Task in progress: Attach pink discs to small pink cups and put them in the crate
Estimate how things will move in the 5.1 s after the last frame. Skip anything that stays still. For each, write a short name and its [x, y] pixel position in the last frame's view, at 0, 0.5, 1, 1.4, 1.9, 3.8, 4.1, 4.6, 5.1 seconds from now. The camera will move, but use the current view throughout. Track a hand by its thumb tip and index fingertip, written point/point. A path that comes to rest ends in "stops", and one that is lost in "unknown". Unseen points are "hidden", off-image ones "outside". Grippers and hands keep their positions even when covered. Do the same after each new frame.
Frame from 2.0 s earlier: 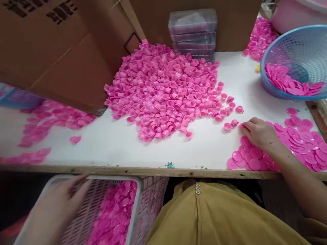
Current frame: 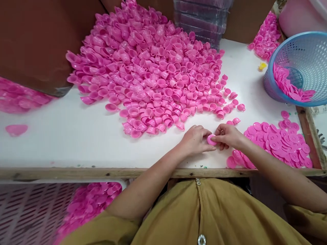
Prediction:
small pink cup: [229, 123] [229, 123] [229, 123] [222, 128] [213, 135] hidden hidden hidden hidden
pink disc: hidden hidden [254, 130] [253, 133] [227, 136] hidden hidden hidden hidden
small pink cup: [236, 121] [236, 121] [236, 121] [236, 121] [236, 121] [236, 121] [222, 129] [205, 131] [208, 133]
pink disc: hidden hidden hidden hidden hidden hidden hidden [223, 129] [210, 132]
right hand: [208, 139]/[216, 135] [212, 137]/[218, 136] [251, 133]/[251, 127] [252, 131]/[251, 129] [224, 135]/[227, 133] [244, 124]/[241, 118] [227, 126]/[225, 126] [222, 128]/[221, 123] [207, 133]/[214, 130]

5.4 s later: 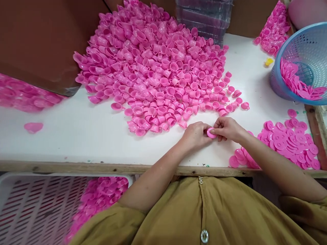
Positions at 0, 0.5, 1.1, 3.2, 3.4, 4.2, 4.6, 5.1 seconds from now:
small pink cup: [209, 133] [207, 134] [84, 212] hidden hidden hidden hidden hidden
pink disc: [212, 133] [209, 134] [84, 210] hidden hidden hidden hidden hidden
pink disc: hidden hidden [249, 134] [207, 137] [203, 137] hidden hidden hidden
small pink cup: hidden hidden hidden hidden hidden hidden [226, 107] [209, 125]
pink disc: hidden hidden hidden hidden hidden [260, 126] [255, 123] [226, 125]
left hand: [215, 137]/[213, 135] [212, 139]/[209, 137] [91, 207]/[90, 199] [210, 147]/[207, 139] [213, 147]/[209, 136] unknown
right hand: [208, 133]/[215, 130] [206, 137]/[214, 133] [247, 135]/[252, 134] [201, 141]/[210, 141] [204, 137]/[209, 138] [259, 126]/[260, 124] [252, 121]/[253, 124] [224, 127]/[224, 122]

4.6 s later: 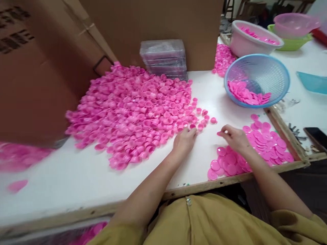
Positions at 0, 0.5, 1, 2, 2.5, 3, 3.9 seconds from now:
small pink cup: [193, 127] [182, 146] [184, 155] [177, 160] hidden hidden hidden
pink disc: [221, 134] [196, 142] [185, 154] [178, 159] hidden hidden hidden
small pink cup: hidden hidden hidden hidden hidden [164, 140] [185, 163]
pink disc: hidden hidden hidden hidden [231, 133] [225, 133] [195, 158]
left hand: [198, 134]/[197, 131] [184, 149]/[183, 145] [187, 155]/[185, 153] [176, 164]/[177, 160] [109, 187]/[109, 182] [165, 145]/[165, 142] [186, 166]/[188, 161]
right hand: [218, 133]/[220, 135] [195, 145]/[194, 140] [181, 152]/[189, 150] [182, 155]/[188, 154] [231, 134]/[234, 131] [224, 134]/[229, 135] [193, 158]/[194, 153]

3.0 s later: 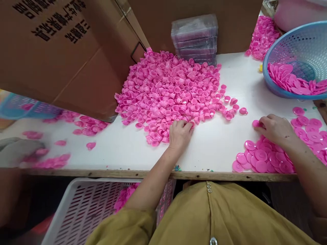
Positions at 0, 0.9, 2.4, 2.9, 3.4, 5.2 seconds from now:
small pink cup: [192, 125] [210, 148] [88, 231] hidden hidden hidden
pink disc: [256, 124] [223, 145] [88, 230] hidden hidden hidden
small pink cup: hidden [207, 134] [207, 134] [208, 135] [209, 137] [213, 146]
pink disc: hidden hidden hidden hidden [216, 128] [216, 145]
left hand: [192, 128]/[192, 126] [211, 152]/[213, 148] [100, 205]/[100, 202] [212, 141]/[216, 135] [209, 139]/[211, 135] [218, 149]/[213, 147]
right hand: [256, 125]/[261, 127] [221, 145]/[222, 141] [208, 117]/[206, 118] [199, 115]/[196, 111] [221, 121]/[219, 121] [208, 147]/[212, 148]

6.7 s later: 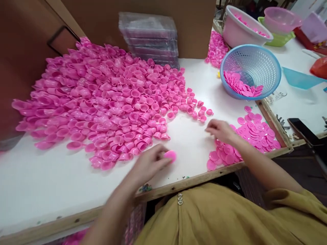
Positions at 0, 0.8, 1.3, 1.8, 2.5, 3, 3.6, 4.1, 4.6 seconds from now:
small pink cup: hidden [164, 130] [184, 146] [186, 150] [186, 149] [186, 157] [183, 148] [169, 158] hidden
pink disc: hidden [199, 139] [192, 140] [187, 149] [187, 147] [187, 155] [184, 146] [170, 157] hidden
left hand: [172, 160]/[168, 159] [169, 140]/[167, 138] [187, 149]/[186, 143] [191, 150]/[187, 148] [189, 151]/[186, 148] [192, 161]/[189, 154] [190, 151]/[185, 145] [171, 158]/[168, 159] [65, 223]/[62, 223]
right hand: [206, 130]/[209, 131] [198, 139]/[196, 137] [191, 138]/[195, 139] [181, 149]/[189, 147] [181, 149]/[188, 144] unknown

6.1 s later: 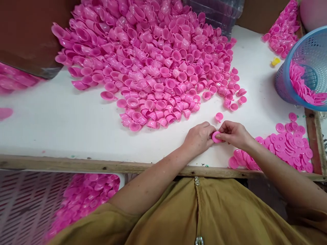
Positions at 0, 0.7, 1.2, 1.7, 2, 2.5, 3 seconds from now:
pink disc: [217, 137] [216, 132] [133, 156] hidden hidden hidden hidden
small pink cup: [214, 137] [214, 133] [130, 155] hidden hidden hidden hidden
small pink cup: [234, 107] [234, 107] [234, 107] [232, 123] [226, 127] [217, 132] [215, 132]
left hand: [219, 138]/[215, 136] [219, 139]/[215, 135] [138, 162]/[139, 152] [132, 145]/[124, 136] [162, 122]/[155, 112] [185, 111]/[180, 96] [224, 133]/[225, 126]
right hand: [213, 135]/[221, 134] [211, 135]/[221, 129] [236, 116]/[235, 105] [233, 127]/[233, 122] [227, 134]/[225, 137] [276, 130]/[271, 130] [278, 123]/[274, 125]

